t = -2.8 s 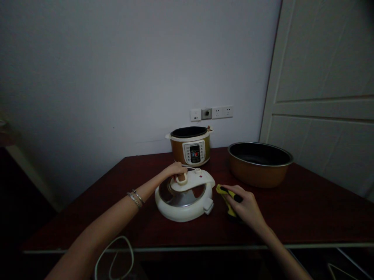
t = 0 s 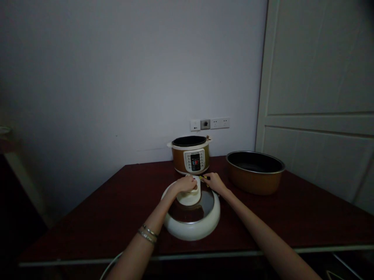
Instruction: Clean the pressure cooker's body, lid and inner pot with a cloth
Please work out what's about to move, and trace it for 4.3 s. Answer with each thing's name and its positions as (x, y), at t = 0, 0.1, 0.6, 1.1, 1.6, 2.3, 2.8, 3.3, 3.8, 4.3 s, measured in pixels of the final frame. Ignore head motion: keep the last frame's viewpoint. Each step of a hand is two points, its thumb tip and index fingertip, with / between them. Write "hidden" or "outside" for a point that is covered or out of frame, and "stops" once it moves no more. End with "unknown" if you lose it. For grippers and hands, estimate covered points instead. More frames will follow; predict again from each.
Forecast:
yellow and black cloth: (205, 181) (205, 181) (205, 184) (205, 211) (207, 183) (212, 216) (217, 193) (228, 202) (220, 191) (223, 186)
right hand: (202, 178)/(201, 177) (202, 178)/(201, 177) (203, 185)/(199, 181) (207, 218)/(198, 211) (202, 174)/(201, 173) (213, 214)/(206, 203) (213, 188)/(208, 183) (225, 198)/(215, 194) (216, 188)/(209, 186) (214, 180)/(210, 179)

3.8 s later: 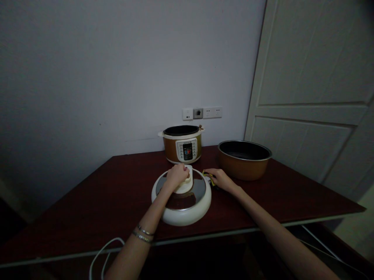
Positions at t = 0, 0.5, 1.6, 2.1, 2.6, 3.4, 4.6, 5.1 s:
yellow and black cloth: (210, 178) (213, 174) (204, 190) (207, 188) (204, 181) (202, 178) stops
left hand: (186, 170)/(184, 172) (185, 170)/(184, 172) (187, 170)/(185, 173) (187, 170)/(185, 173) (187, 170)/(185, 172) (193, 175)/(188, 171) stops
right hand: (207, 176)/(200, 174) (205, 168)/(201, 167) (207, 195)/(198, 185) (206, 187)/(198, 179) (201, 181)/(197, 176) (201, 178)/(196, 174) (198, 181)/(192, 177) (199, 179)/(192, 176)

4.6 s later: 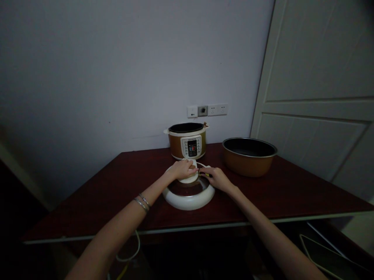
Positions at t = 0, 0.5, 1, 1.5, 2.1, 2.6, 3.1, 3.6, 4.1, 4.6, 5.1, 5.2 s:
yellow and black cloth: (205, 174) (205, 172) (204, 193) (211, 177) (212, 174) (215, 210) (220, 199) (214, 191) (225, 191) (231, 190) stops
left hand: (198, 169)/(193, 167) (198, 170)/(192, 168) (198, 170)/(192, 167) (198, 170)/(192, 167) (198, 170)/(192, 167) (198, 170)/(192, 167) (198, 170)/(192, 167) (197, 176)/(192, 167) (194, 177)/(189, 170) (199, 171)/(190, 166) (192, 165)/(183, 167) (191, 166)/(183, 168)
right hand: (203, 176)/(197, 172) (203, 174)/(196, 171) (204, 194)/(196, 187) (208, 177)/(203, 172) (211, 175)/(206, 171) (212, 210)/(202, 196) (219, 191)/(214, 182) (213, 188)/(208, 182) (222, 184)/(219, 177) (230, 182)/(229, 177) stops

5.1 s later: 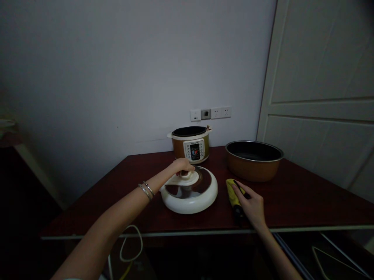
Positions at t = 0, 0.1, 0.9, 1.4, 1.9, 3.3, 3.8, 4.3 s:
yellow and black cloth: (234, 195) (234, 195) (233, 197) (217, 169) (200, 163) (199, 164) (204, 183) (209, 177)
right hand: (234, 188)/(234, 182) (234, 188)/(233, 182) (231, 188)/(231, 183) (217, 163)/(214, 160) (200, 162)/(197, 160) (200, 163)/(197, 160) (209, 189)/(201, 181) (209, 173)/(204, 167)

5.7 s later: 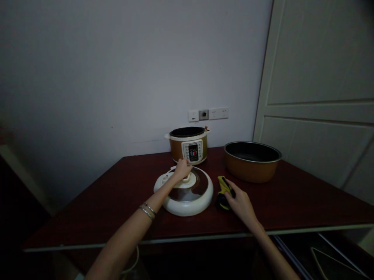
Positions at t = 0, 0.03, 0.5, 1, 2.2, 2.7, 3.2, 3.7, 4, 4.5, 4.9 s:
yellow and black cloth: (224, 193) (226, 194) (227, 196) (226, 196) (225, 195) (226, 195) (226, 193) (202, 162) (195, 166) (201, 181) (198, 205)
left hand: (190, 166)/(189, 164) (190, 166)/(189, 163) (183, 174)/(196, 172) (180, 176)/(193, 175) (182, 182)/(181, 172) (180, 180)/(177, 174) (184, 179)/(181, 173) (192, 169)/(184, 170) stops
right hand: (226, 192)/(224, 180) (228, 192)/(226, 180) (229, 194)/(228, 183) (229, 194)/(227, 183) (229, 193)/(228, 182) (229, 193)/(228, 183) (229, 191)/(228, 179) (206, 164)/(201, 158) (195, 167)/(193, 164) (204, 185)/(201, 182) (200, 200)/(195, 196)

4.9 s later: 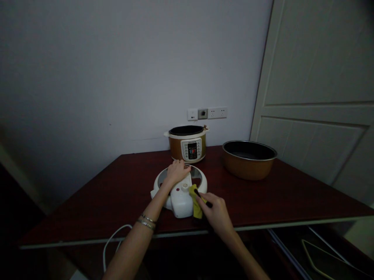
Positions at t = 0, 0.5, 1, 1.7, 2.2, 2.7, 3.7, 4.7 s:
yellow and black cloth: (198, 201) (197, 168) (198, 183) (220, 193) (219, 194) (227, 193) (213, 181) (212, 182)
right hand: (199, 196)/(195, 192) (197, 166)/(195, 163) (199, 188)/(195, 180) (219, 192)/(217, 184) (219, 194)/(216, 186) (227, 191)/(226, 184) (216, 185)/(210, 176) (215, 192)/(209, 181)

